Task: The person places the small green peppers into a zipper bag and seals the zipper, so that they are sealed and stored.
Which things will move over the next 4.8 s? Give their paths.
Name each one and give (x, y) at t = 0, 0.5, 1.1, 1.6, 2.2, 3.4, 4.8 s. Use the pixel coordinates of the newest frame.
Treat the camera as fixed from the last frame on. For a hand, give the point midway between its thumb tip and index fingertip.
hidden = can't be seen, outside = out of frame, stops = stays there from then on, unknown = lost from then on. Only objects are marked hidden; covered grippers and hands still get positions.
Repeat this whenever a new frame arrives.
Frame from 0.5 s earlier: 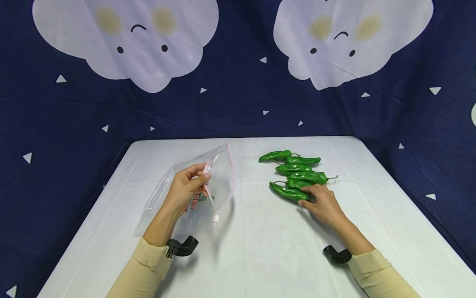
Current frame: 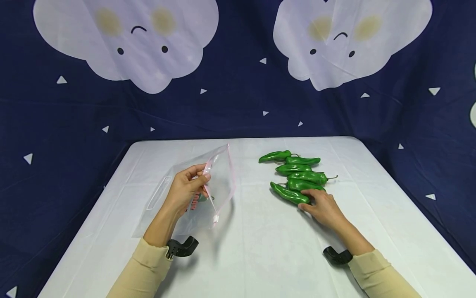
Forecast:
green pepper: (291, 195) (289, 197) (283, 193) (271, 189) (252, 185) (228, 179) (218, 180)
right hand: (302, 198) (302, 198) (297, 194) (284, 191) (265, 185) (241, 178) (223, 180)

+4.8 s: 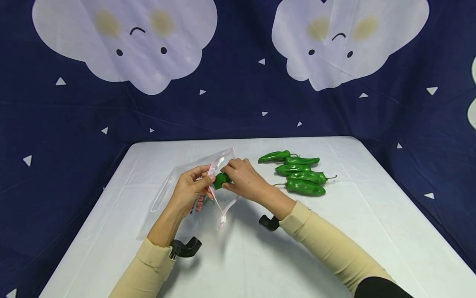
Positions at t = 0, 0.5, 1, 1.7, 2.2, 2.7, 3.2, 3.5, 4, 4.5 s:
green pepper: (218, 180) (213, 192) (211, 191) stops
right hand: (222, 180) (224, 178) (241, 176) (267, 180) (287, 182) (301, 182) (310, 184) (314, 185) (316, 187) (316, 189)

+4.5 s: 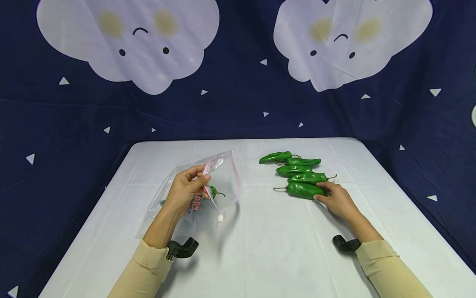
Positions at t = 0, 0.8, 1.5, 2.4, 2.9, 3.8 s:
green pepper: (306, 190) (304, 190) (303, 189) (286, 187) (273, 185) (249, 180)
right hand: (317, 190) (316, 190) (314, 188) (297, 183) (284, 181) (258, 177)

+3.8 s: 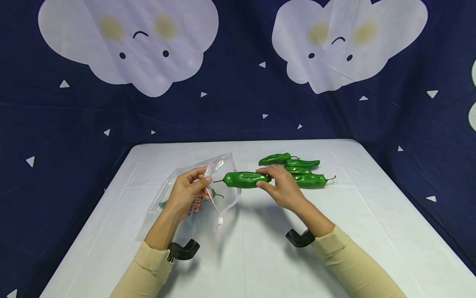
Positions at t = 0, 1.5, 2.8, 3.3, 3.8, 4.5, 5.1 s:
green pepper: (247, 180) (223, 182) (217, 195) stops
right hand: (257, 178) (230, 180) (222, 181) (235, 179) (252, 177) (279, 177) (305, 175)

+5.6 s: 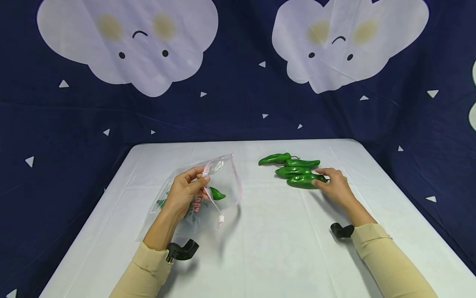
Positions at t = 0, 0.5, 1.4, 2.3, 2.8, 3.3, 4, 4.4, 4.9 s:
green pepper: (306, 181) (306, 181) (305, 184) (287, 179) (274, 178) (259, 175) (237, 171) (230, 169) (225, 168)
left hand: (210, 174) (210, 174) (210, 173) (211, 171) (212, 171) (213, 170) (211, 166) (211, 164) (211, 162)
right hand: (316, 175) (318, 176) (319, 185) (301, 180) (289, 178) (273, 175) (249, 168) (241, 166) (233, 165)

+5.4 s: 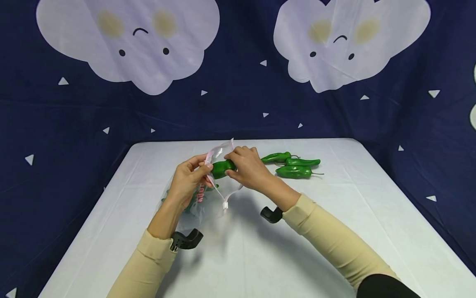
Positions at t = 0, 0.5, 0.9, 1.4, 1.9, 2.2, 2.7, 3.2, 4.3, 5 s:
green pepper: (222, 169) (217, 179) (214, 186) stops
right hand: (226, 166) (220, 168) (228, 166) (246, 165) (262, 166) (274, 167) (289, 168) (301, 169) (305, 170) (306, 175)

